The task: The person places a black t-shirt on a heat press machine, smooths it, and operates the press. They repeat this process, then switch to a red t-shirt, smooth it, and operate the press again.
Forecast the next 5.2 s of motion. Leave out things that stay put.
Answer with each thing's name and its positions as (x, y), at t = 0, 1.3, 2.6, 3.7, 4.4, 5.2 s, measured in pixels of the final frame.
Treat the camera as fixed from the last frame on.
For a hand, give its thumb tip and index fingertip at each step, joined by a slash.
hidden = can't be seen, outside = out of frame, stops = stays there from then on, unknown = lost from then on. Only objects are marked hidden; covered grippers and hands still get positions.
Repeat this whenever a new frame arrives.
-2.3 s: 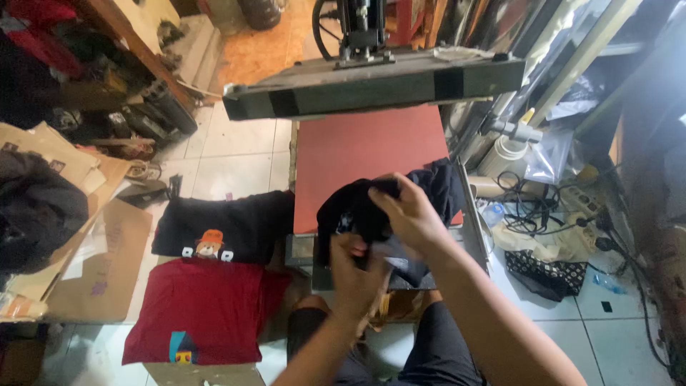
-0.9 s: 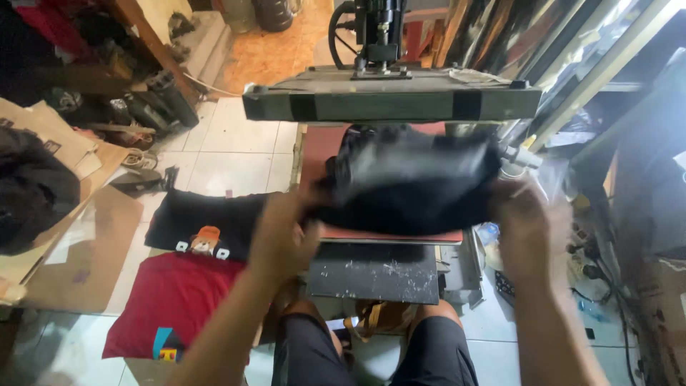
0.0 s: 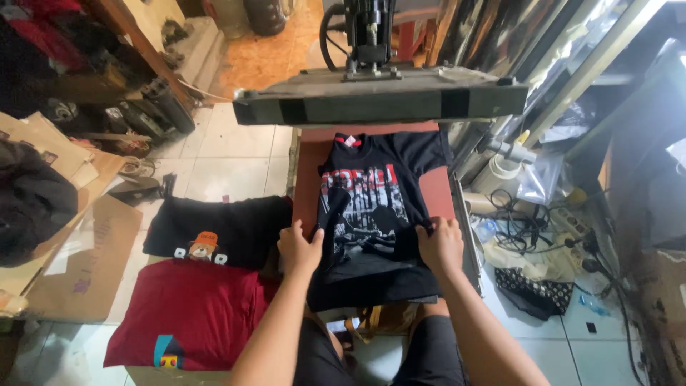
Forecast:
black t-shirt with red and white graphic: (373, 214) (373, 243) (365, 196) (375, 171) (375, 197) (373, 206)
left hand: (321, 231)/(300, 223) (302, 242)/(303, 244) (322, 225)/(314, 224) (306, 152)/(291, 142) (306, 233)/(300, 232) (297, 228)/(298, 234)
right hand: (419, 229)/(434, 225) (427, 240)/(425, 241) (413, 233)/(429, 220) (441, 165)/(447, 141) (446, 233)/(450, 237) (449, 230)/(445, 233)

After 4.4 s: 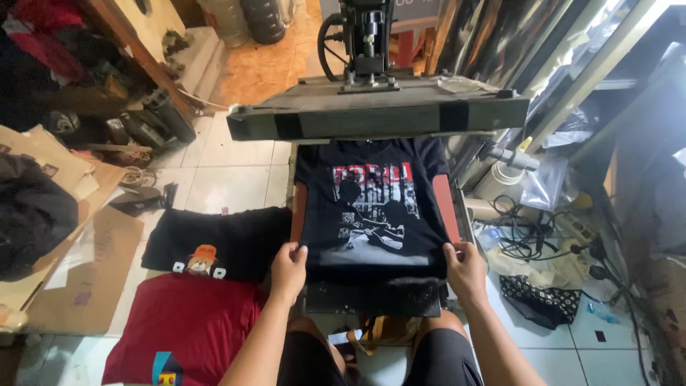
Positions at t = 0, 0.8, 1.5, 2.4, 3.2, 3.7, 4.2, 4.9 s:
black t-shirt with red and white graphic: (373, 212) (371, 221) (371, 221) (371, 221) (371, 221) (371, 221) (371, 250) (376, 242)
red sliding lower platen of heat press: (373, 200) (372, 205) (373, 207) (373, 209) (373, 222) (373, 230) (373, 219) (373, 219)
left hand: (304, 248)/(299, 246) (295, 243)/(297, 248) (295, 246)/(295, 249) (297, 245)/(297, 249) (291, 279)/(297, 289) (289, 298)/(285, 294) (298, 274)/(295, 273) (305, 282)/(299, 263)
right hand: (448, 245)/(452, 248) (450, 242)/(447, 244) (451, 242)/(446, 245) (451, 241)/(446, 247) (458, 276)/(454, 277) (457, 294)/(461, 306) (448, 275)/(450, 281) (459, 285)/(457, 270)

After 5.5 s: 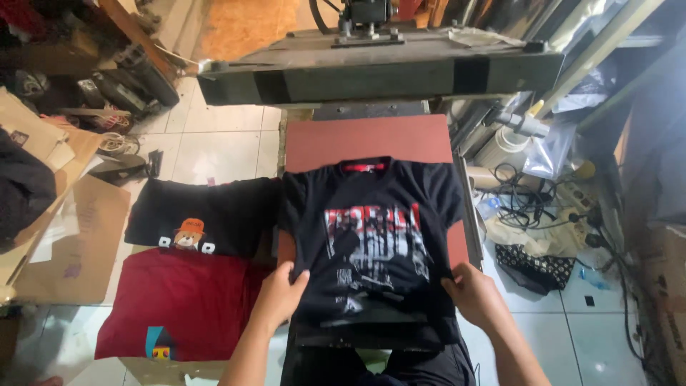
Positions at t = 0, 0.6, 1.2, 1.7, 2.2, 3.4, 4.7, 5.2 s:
black t-shirt with red and white graphic: (371, 252) (370, 251) (374, 250) (375, 281) (373, 273) (376, 275) (370, 255) (371, 254)
left hand: (310, 269)/(299, 266) (340, 246)/(334, 219) (317, 187)/(312, 170) (312, 240)/(311, 234) (372, 259)/(372, 248) (372, 266)/(374, 246) (313, 256)/(293, 246) (310, 284)/(293, 299)
right hand: (443, 280)/(453, 276) (399, 249)/(404, 219) (420, 189)/(418, 162) (434, 253)/(439, 245) (380, 268)/(379, 258) (383, 258)/(386, 240) (439, 257)/(457, 253) (443, 285)/(451, 288)

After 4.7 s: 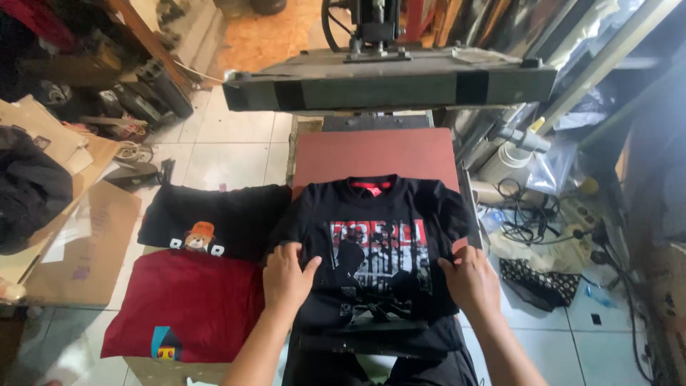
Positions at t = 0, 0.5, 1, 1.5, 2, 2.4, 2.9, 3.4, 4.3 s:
black t-shirt with red and white graphic: (373, 263) (381, 267) hidden (357, 327) (359, 250) (351, 256) (355, 254) (365, 261) (363, 201)
left hand: (317, 260)/(299, 250) (314, 287)/(298, 302) (269, 274)/(270, 246) (298, 204)/(276, 159) (306, 251)/(299, 246) (303, 282)/(297, 287) (298, 288)/(293, 295) (345, 271)/(346, 252) (294, 173)/(285, 161)
right hand: (440, 264)/(459, 260) (445, 291)/(453, 295) (513, 279)/(506, 241) (454, 200)/(481, 155) (454, 256)/(454, 251) (450, 284)/(455, 285) (451, 298)/(462, 300) (412, 273)/(407, 242) (434, 183)/(449, 167)

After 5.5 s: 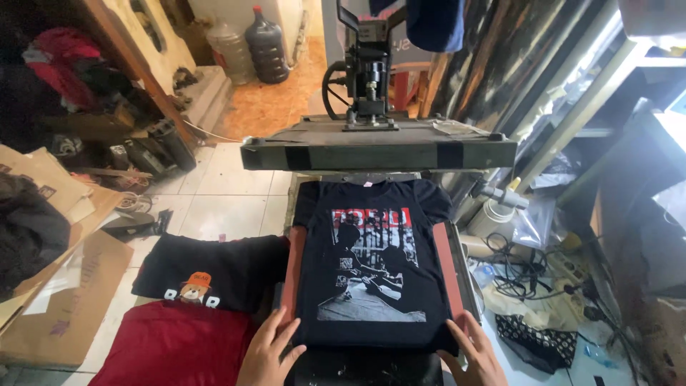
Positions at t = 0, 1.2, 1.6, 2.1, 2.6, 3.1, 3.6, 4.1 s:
red sliding lower platen of heat press: (372, 255) (369, 226) (369, 224) (369, 224) (369, 224) (369, 224) hidden hidden
gray heat press upper platen with lever: (377, 144) (377, 144) (377, 144) (377, 144) (377, 144) (377, 144) (377, 144) (366, 94)
navy blue cloth: (432, 24) (432, 24) (432, 24) (432, 24) (432, 24) (432, 24) (432, 24) outside
left hand: (303, 347)/(298, 319) (308, 295)/(286, 266) (365, 299)/(362, 261) (342, 288)/(337, 257) (347, 289)/(335, 257) (355, 261)/(361, 249) (388, 102)/(380, 69) outside
right hand: (440, 352)/(448, 320) (430, 296)/(444, 272) (367, 284)/(364, 259) (395, 288)/(404, 260) (400, 289)/(412, 260) (379, 270)/(385, 251) (397, 112)/(403, 81) outside

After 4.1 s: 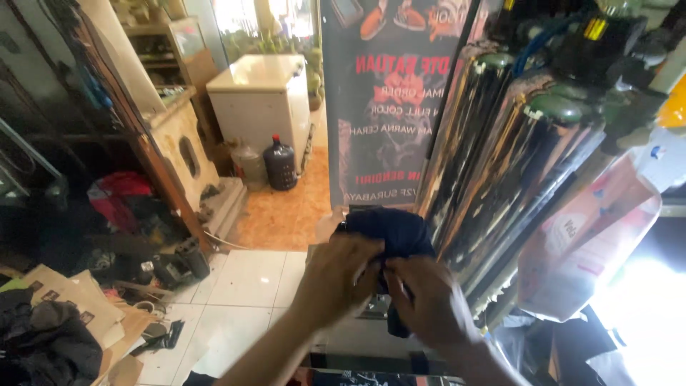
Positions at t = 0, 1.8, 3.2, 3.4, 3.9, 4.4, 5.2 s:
gray heat press upper platen with lever: (364, 327) (374, 337) (371, 357) stops
navy blue cloth: (391, 247) (392, 367) outside stops
left hand: (377, 267)/(382, 247) outside/(371, 383) outside outside outside outside outside
right hand: (391, 274)/(388, 266) outside outside outside outside stops

